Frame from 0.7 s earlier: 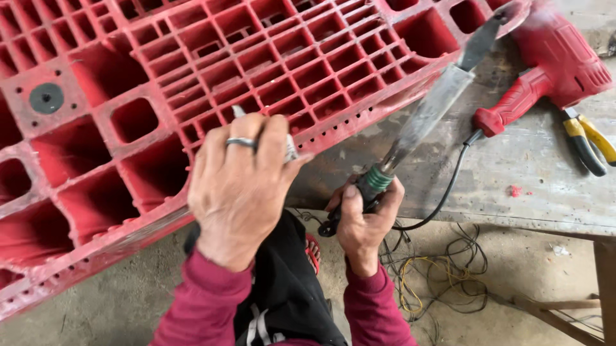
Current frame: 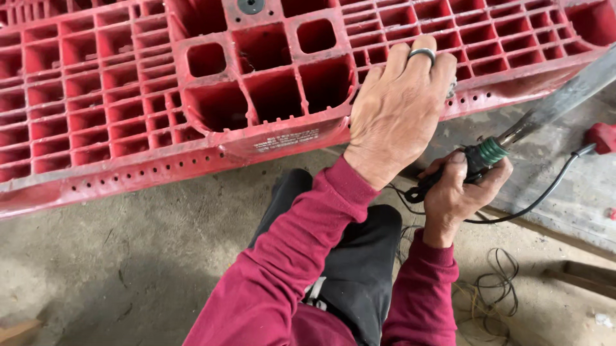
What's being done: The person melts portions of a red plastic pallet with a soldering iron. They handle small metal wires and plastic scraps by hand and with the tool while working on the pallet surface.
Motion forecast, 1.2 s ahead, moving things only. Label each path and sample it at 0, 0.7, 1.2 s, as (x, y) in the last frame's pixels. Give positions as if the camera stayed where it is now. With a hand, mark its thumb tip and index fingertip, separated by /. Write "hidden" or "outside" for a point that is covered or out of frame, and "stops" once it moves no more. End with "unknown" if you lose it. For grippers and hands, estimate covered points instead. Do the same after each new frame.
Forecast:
soldering iron with green and black handle: (527, 123) (380, 199) (378, 234)
grey rag bundled with a thin pointed scrap: (450, 88) (190, 168) (214, 165)
left hand: (434, 86)/(435, 71) (212, 164)/(196, 144) (216, 175)/(214, 148)
right hand: (459, 156)/(480, 152) (349, 251)/(368, 228) (395, 305)/(407, 256)

